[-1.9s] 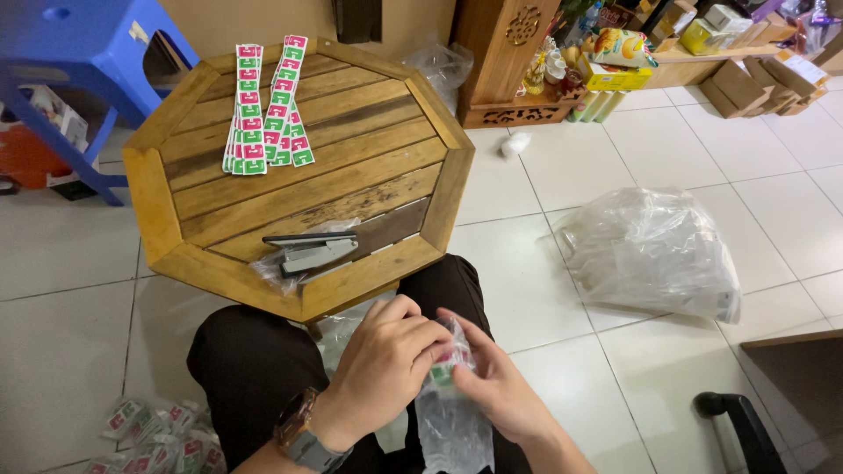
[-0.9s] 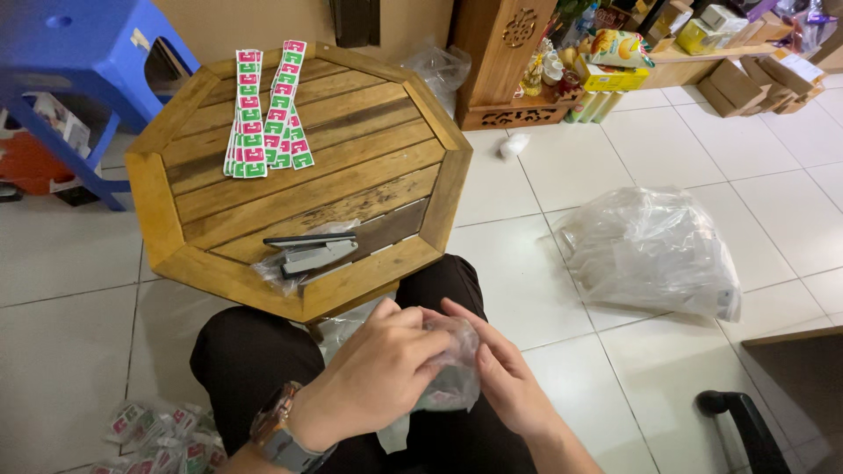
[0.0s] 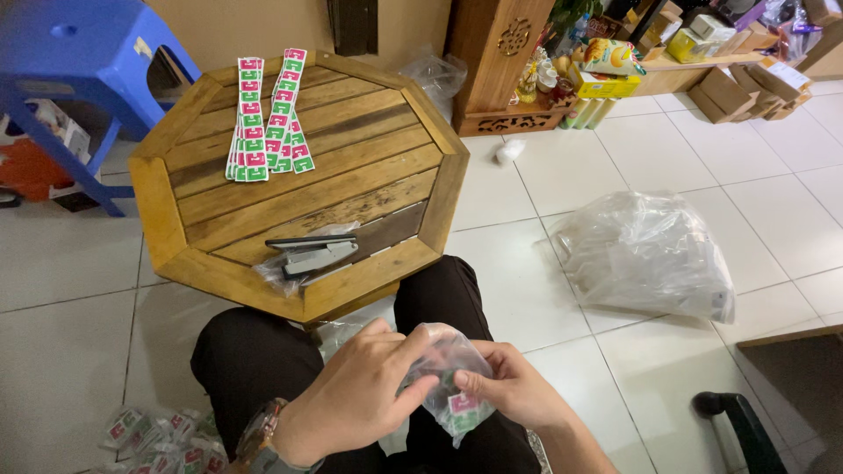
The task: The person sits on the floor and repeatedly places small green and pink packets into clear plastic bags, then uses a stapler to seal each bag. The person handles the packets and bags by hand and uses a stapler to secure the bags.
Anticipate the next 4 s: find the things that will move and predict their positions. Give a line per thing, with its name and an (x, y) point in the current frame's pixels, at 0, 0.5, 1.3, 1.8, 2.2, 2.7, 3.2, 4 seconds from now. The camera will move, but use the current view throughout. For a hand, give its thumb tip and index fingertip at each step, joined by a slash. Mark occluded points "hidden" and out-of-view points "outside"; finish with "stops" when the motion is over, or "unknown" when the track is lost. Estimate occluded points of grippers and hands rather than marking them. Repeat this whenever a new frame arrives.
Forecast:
clear plastic bag filled with green and pink packets: (454, 384) (453, 393) (466, 430) (478, 436) (473, 429) (435, 416) (430, 436) (433, 432)
left hand: (435, 387)/(451, 337) (422, 384)/(442, 353) (423, 402)/(444, 406) (408, 451)/(433, 432) (433, 393)/(429, 381) (443, 399)/(443, 371) (429, 408)/(441, 405) (428, 421)/(438, 401)
right hand: (457, 376)/(438, 369) (460, 397)/(449, 395) (466, 424)/(463, 425) (481, 404)/(470, 413) (474, 403)/(458, 409) (461, 399)/(448, 388) (452, 415)/(447, 403) (447, 417)/(446, 388)

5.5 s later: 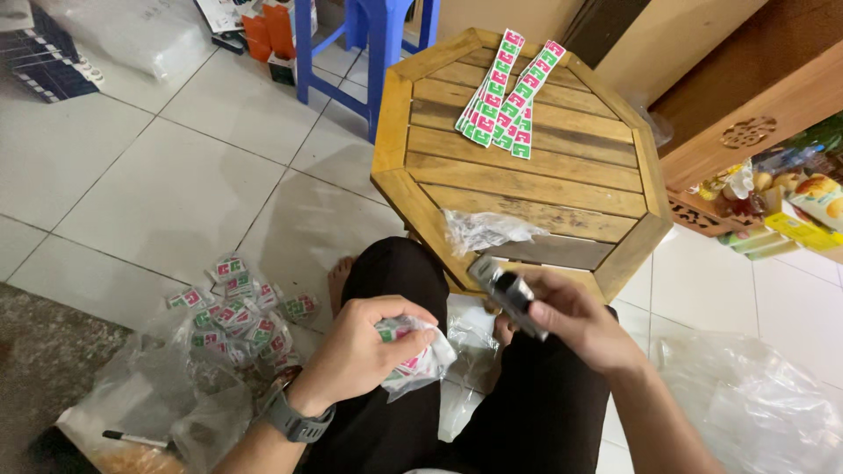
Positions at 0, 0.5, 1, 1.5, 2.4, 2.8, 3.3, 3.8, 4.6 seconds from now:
clear plastic bag filled with green and pink packets: (415, 353) (418, 373) (419, 403) (251, 312) hidden hidden hidden hidden hidden
black and grey stapler: (510, 298) (473, 371) (473, 385) (481, 156) (606, 231) stops
left hand: (430, 338)/(429, 331) (439, 367)/(438, 348) (452, 416)/(425, 401) (261, 301)/(243, 274) (221, 300)/(216, 290) (280, 307)/(267, 285) (387, 411)/(355, 380) (442, 356)/(425, 336) (400, 294)/(410, 294)
right hand: (523, 310)/(507, 280) (483, 380)/(459, 358) (472, 406)/(454, 374) (471, 182)/(489, 149) (589, 250)/(623, 221) (601, 255)/(630, 224) (597, 263)/(622, 231) (598, 258)/(621, 229) (599, 254)/(621, 220)

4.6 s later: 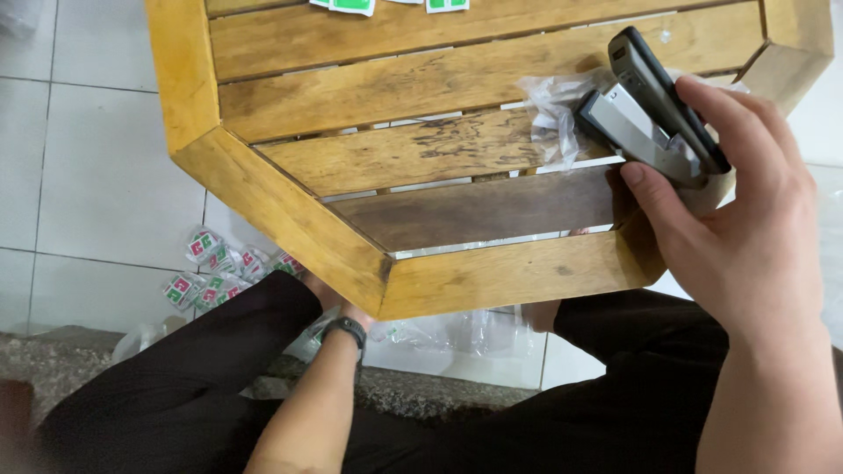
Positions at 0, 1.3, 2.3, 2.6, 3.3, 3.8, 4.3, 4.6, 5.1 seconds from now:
bunch of green and pink packet strips: (445, 5) (445, 5) (445, 5) (445, 5) (445, 5) outside outside (445, 153) (508, 183)
left hand: (375, 241)/(393, 232) (442, 251)/(449, 251) (246, 284)/(240, 277) (375, 37)/outside (410, 61)/(403, 22) outside outside (431, 177)/(442, 96) (447, 304)/(409, 211)
right hand: (636, 167)/(686, 85) (633, 173)/(690, 81) (635, 191)/(640, 187) (622, 181)/(639, 159) (694, 195)/(718, 170) (713, 156)/(743, 123) (648, 180)/(621, 144) (615, 108)/(483, 124) (531, 183)/(488, 199)

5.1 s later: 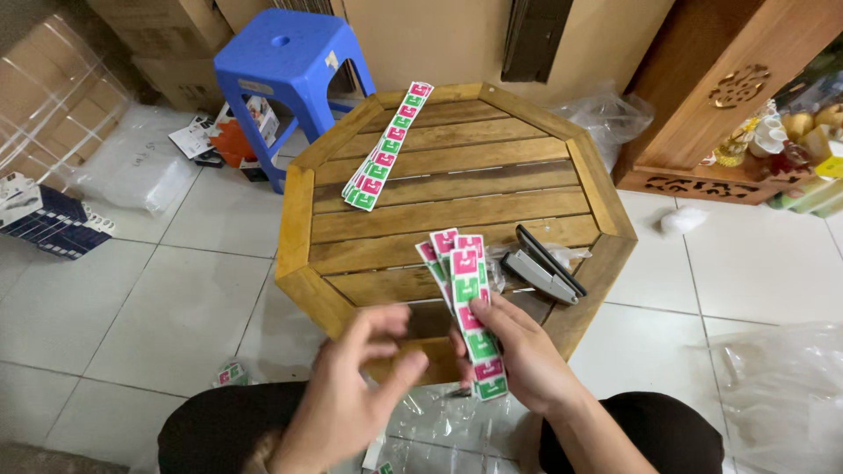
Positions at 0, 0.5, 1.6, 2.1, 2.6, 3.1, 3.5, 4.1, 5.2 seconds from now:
bunch of green and pink packet strips: (470, 309) (452, 346) (469, 360) (467, 369) (428, 309) (469, 356) (461, 309) (486, 331) (521, 335)
left hand: (427, 367)/(409, 314) (436, 329)/(450, 299) (446, 351)/(453, 337) (454, 358)/(457, 351) (428, 312)/(432, 306) (442, 352)/(452, 333) (428, 305)/(444, 286) (485, 329)/(478, 290) (380, 459)/(378, 450)
right hand: (477, 304)/(455, 315) (463, 372)/(453, 377) (468, 383)/(460, 293) (467, 375)/(458, 287) (478, 349)/(486, 358) (475, 362)/(473, 359) (490, 312)/(472, 303) (497, 315)/(464, 283) (526, 373)/(517, 356)

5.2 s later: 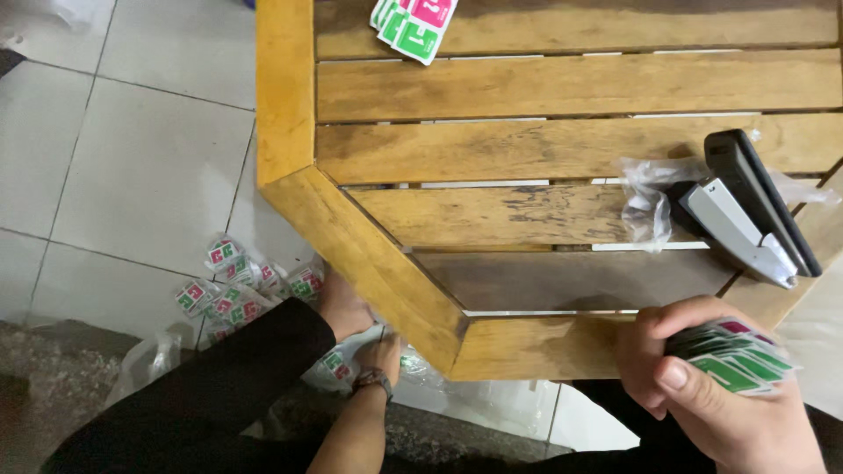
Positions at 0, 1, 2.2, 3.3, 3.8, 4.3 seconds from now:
bunch of green and pink packet strips: (731, 358) (564, 461) outside (716, 416) (755, 395) (801, 352)
small crumpled clear plastic bag: (655, 198) (655, 198) (568, 148) (540, 376) (538, 384) (563, 314)
left hand: (395, 346)/(393, 337) outside/(553, 473) (550, 206)/(547, 202) (453, 318)/(484, 303) (497, 338)/(512, 285) (510, 315)/(493, 300)
right hand: (674, 377)/(653, 338) outside/(509, 399) (778, 195)/(825, 205) (611, 371)/(651, 389) (648, 351)/(691, 364) (736, 302)/(763, 322)

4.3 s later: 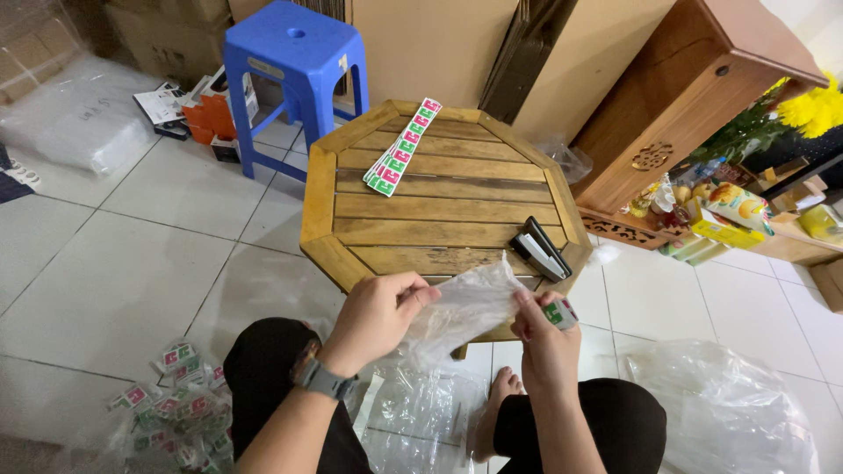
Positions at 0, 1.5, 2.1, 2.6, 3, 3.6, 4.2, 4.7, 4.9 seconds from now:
bunch of green and pink packet strips: (558, 313) (401, 282) (385, 283) (420, 296) (426, 308) (424, 312) (429, 298) (415, 303) (411, 309)
small crumpled clear plastic bag: (461, 309) (466, 269) (460, 271) (474, 268) (474, 276) (479, 285) (439, 259) (423, 260) (434, 276)
left hand: (435, 296)/(426, 299) (396, 285)/(411, 277) (380, 285)/(395, 274) (426, 305)/(427, 292) (427, 319)/(421, 293) (429, 317)/(422, 295) (423, 308)/(438, 303) (410, 309)/(422, 304) (409, 316)/(422, 295)
right hand: (530, 295)/(543, 304) (423, 309)/(430, 301) (431, 308)/(434, 306) (459, 287)/(452, 292) (463, 298)/(459, 302) (452, 323)/(448, 328) (441, 337)/(445, 322) (447, 335)/(449, 326) (426, 363)/(426, 349)

